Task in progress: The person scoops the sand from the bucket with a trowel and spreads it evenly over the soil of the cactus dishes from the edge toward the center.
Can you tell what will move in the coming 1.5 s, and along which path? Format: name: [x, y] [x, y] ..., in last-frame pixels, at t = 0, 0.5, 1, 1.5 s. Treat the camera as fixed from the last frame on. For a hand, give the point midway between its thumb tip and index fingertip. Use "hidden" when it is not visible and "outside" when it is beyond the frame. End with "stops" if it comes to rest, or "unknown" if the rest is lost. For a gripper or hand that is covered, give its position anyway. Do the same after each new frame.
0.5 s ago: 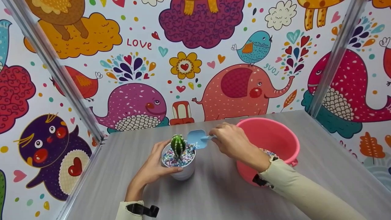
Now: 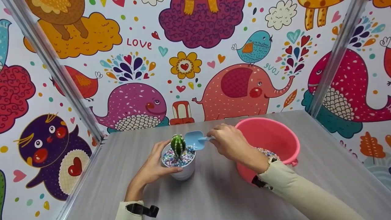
light blue plastic trowel: [199, 140] [195, 141] [197, 137] [217, 130]
right hand: [208, 143] [202, 144] [207, 141] [229, 138]

